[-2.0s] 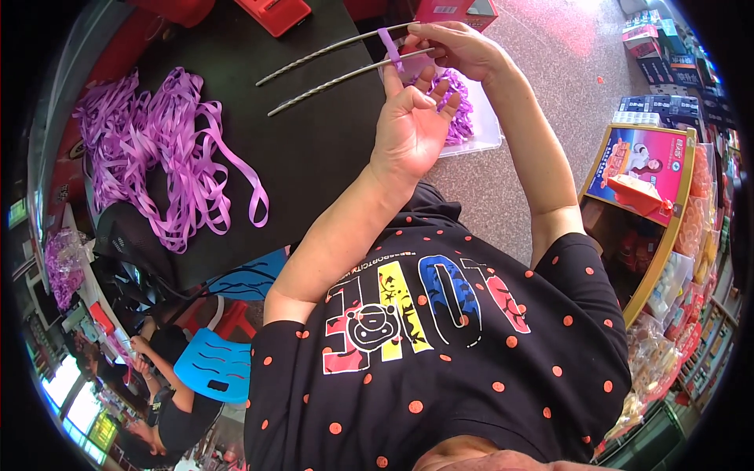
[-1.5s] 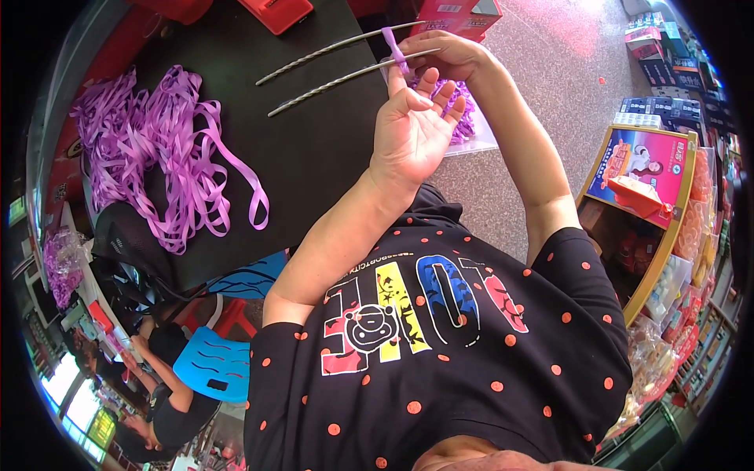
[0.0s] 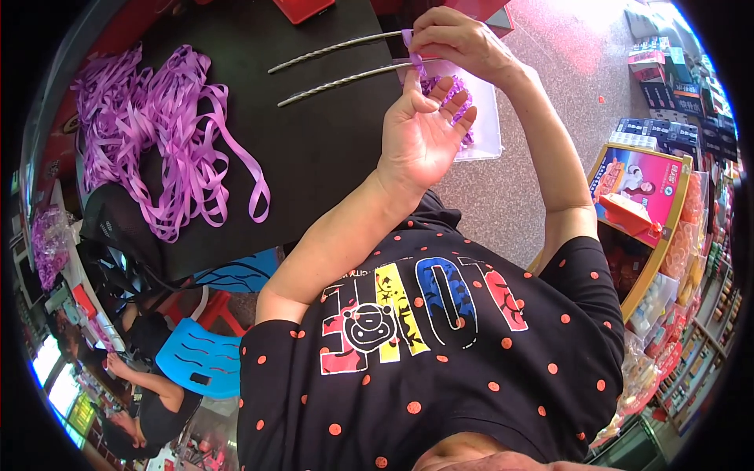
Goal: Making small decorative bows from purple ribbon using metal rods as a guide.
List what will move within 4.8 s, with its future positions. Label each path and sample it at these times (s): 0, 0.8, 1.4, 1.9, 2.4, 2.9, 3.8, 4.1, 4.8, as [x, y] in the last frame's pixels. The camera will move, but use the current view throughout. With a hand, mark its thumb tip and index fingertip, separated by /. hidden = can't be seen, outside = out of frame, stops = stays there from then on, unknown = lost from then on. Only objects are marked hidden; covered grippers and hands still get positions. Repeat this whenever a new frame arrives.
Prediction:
small purple ribbon bow: [415, 54] [424, 58] [488, 57] hidden hidden hidden hidden hidden hidden
purple ribbon strip: hidden hidden hidden hidden [223, 175] [482, 123] [402, 36] [402, 40] [402, 49]
left hand: [438, 103]/[428, 60] [454, 101]/[459, 93] [150, 207]/[151, 189] [175, 135]/[171, 133] [192, 168]/[187, 134] [536, 99]/[527, 96] [404, 16]/[391, 15] [397, 15]/[396, 4] [404, 32]/[400, 25]
right hand: [425, 54]/[411, 41] [398, 34]/[396, 27] [469, 34]/[474, 43] [483, 128]/[480, 122] [466, 107]/[455, 64] [586, 104]/[566, 83] [418, 44]/[404, 47] [410, 42]/[395, 44] [410, 39]/[397, 32]

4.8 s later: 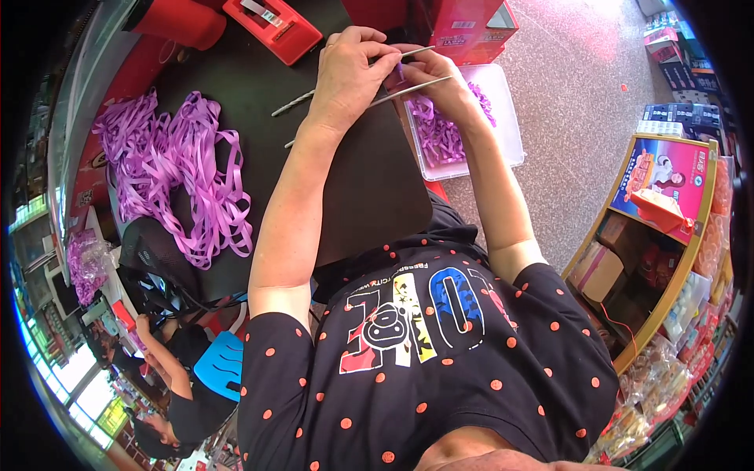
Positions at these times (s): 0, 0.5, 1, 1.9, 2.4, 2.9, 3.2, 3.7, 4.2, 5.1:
purple ribbon strip: [399, 73] [399, 77] [403, 80] [403, 84] [405, 81] [409, 79] [406, 86] [404, 90] [406, 89] [407, 108]
right hand: [407, 61]/[393, 54] [403, 75]/[403, 64] [410, 83]/[407, 75] [395, 71]/[391, 64] [421, 95]/[416, 91] [421, 96]/[419, 92] [422, 101]/[421, 100] [421, 122]/[420, 121] [420, 120]/[419, 120] [421, 163]/[420, 158]

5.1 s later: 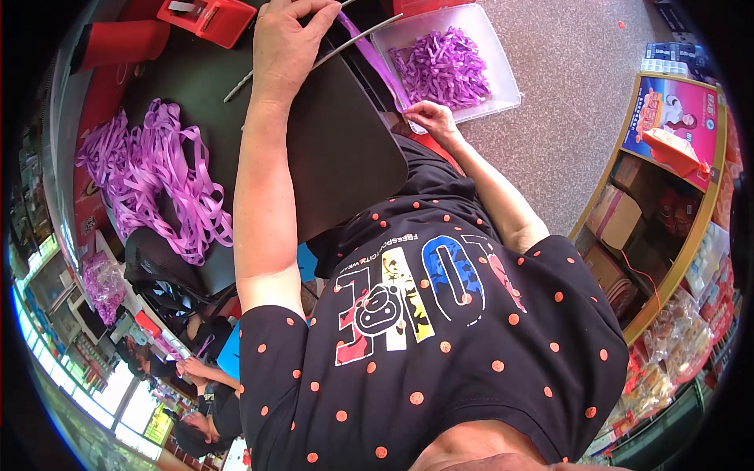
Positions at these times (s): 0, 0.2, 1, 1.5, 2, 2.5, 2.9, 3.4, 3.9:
purple ribbon strip: [375, 61] [378, 67] [409, 96] [430, 111] outside outside outside outside [372, 28]
right hand: [408, 117]/[406, 112] [415, 130]/[411, 125] [465, 191]/[462, 173] [524, 237]/[513, 234] unknown

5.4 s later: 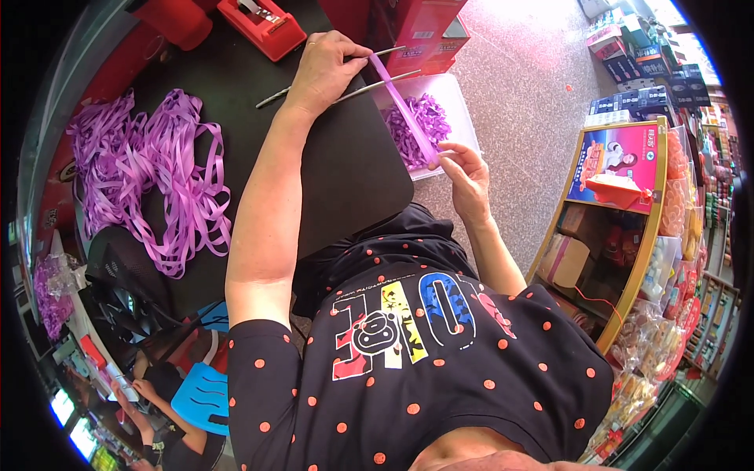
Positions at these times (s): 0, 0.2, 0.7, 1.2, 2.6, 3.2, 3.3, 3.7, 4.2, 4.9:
purple ribbon strip: [404, 110] [405, 111] [385, 73] [370, 47] [381, 68] [383, 72] [383, 71] [383, 69] [387, 70] [383, 75]
left hand: [364, 61]/[367, 52] [364, 61]/[367, 51] [364, 61]/[365, 52] [364, 62]/[363, 55] [386, 76]/[388, 68] [365, 78]/[397, 72] [365, 78]/[394, 75] [375, 80]/[398, 72] [377, 80]/[404, 72] [376, 78]/[407, 63]
right hand: [444, 160]/[440, 144] [447, 161]/[441, 144] [497, 68]/[456, 35] outside [428, 70]/[405, 75] [426, 62]/[414, 63] [421, 43]/[410, 38] outside/[280, 5] outside/[281, 1] [295, 25]/[306, 27]

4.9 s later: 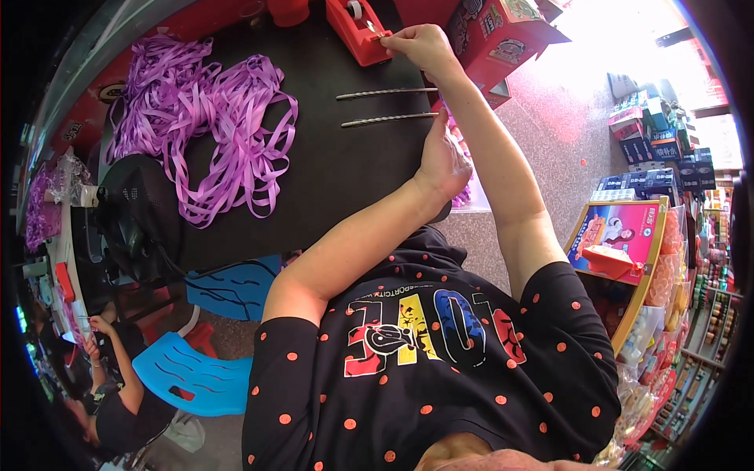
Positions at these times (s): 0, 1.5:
piece of clear tape: [379, 35] [471, 125]
left hand: [441, 108]/[465, 105] [471, 134]/[440, 112]
right hand: [384, 42]/[391, 47] [482, 133]/[481, 131]

